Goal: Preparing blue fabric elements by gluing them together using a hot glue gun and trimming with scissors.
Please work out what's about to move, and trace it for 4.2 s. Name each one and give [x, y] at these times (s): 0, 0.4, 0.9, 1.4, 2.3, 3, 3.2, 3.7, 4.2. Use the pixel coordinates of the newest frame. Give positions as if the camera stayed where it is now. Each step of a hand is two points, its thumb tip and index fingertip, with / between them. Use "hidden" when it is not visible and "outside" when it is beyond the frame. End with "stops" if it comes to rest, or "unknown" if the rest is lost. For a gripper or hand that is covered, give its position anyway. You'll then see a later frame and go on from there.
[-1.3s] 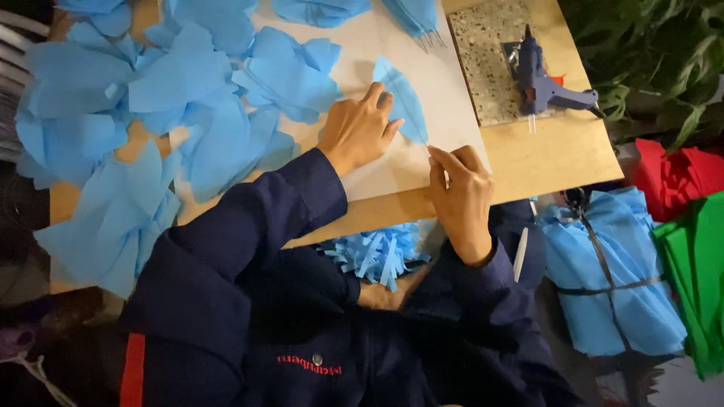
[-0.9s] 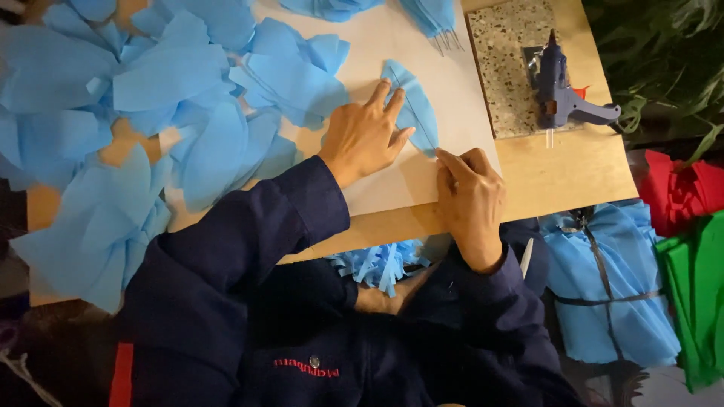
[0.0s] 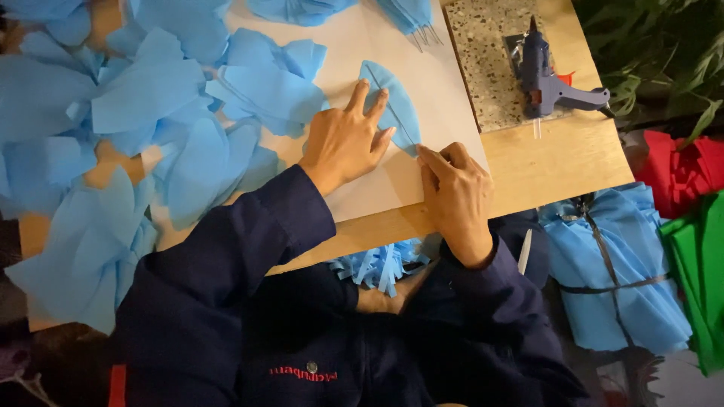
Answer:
dark blue hot glue gun: [541, 79] [541, 79] [541, 79] [541, 79] [589, 35] [420, 48] stops
right hand: [425, 160]/[419, 152] [428, 160]/[417, 151] [439, 175]/[421, 160] [583, 116]/[591, 81] [568, 55]/[609, 47] [413, 72]/[455, 79] [410, 73]/[455, 76] [409, 75]/[453, 73] [407, 74]/[441, 64]

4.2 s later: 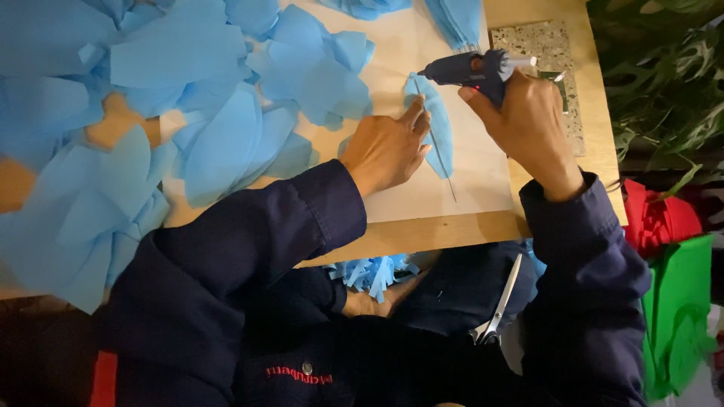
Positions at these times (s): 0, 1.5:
dark blue hot glue gun: [478, 70] [481, 87]
right hand: [463, 91]/[494, 88] [468, 109]/[520, 127]

